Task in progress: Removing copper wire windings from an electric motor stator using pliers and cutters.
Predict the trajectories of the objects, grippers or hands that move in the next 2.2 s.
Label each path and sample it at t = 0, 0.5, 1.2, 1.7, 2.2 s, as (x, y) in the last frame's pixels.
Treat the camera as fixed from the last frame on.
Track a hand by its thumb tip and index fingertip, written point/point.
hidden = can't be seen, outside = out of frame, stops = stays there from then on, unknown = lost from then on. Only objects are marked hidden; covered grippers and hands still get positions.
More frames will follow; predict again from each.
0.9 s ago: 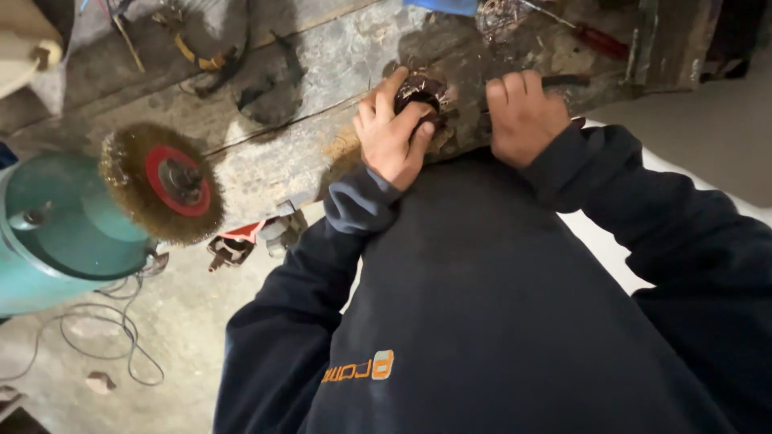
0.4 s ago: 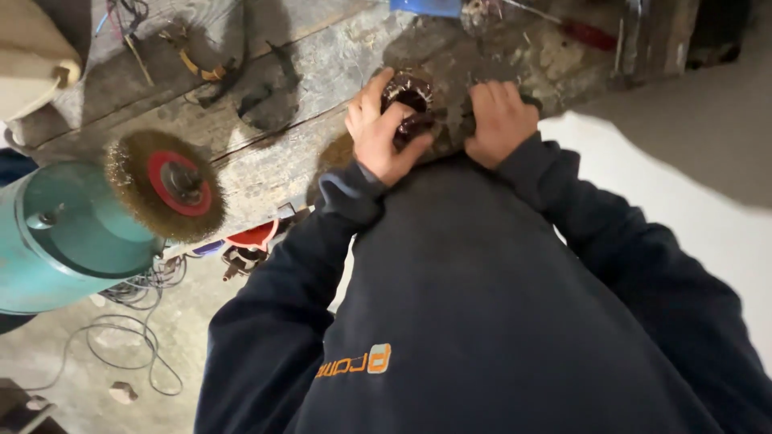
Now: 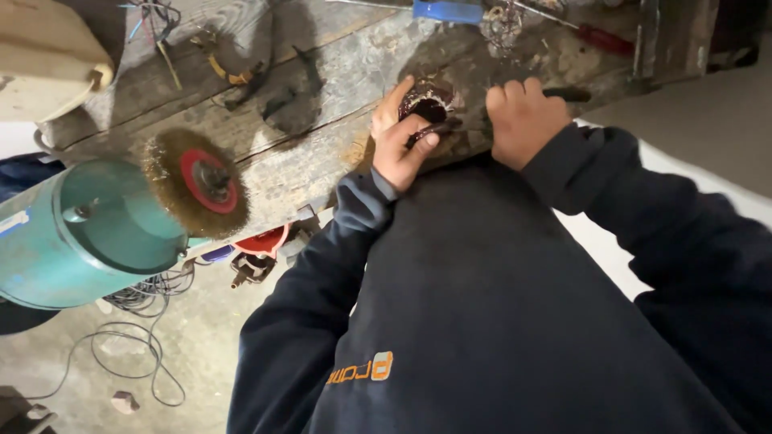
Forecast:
motor stator with copper windings: (427, 111) (425, 107) (435, 113) (435, 119) (449, 108)
red-handled pliers: (521, 111) (504, 117) (502, 156) (494, 161) (489, 166)
left hand: (436, 135)/(430, 127) (436, 134)/(433, 125) (455, 146)/(464, 113) (442, 156)/(456, 85) (449, 158)/(470, 68)
right hand: (503, 122)/(504, 111) (495, 130)/(491, 92) (505, 168)/(489, 125) (531, 182)/(474, 183) (497, 189)/(497, 144)

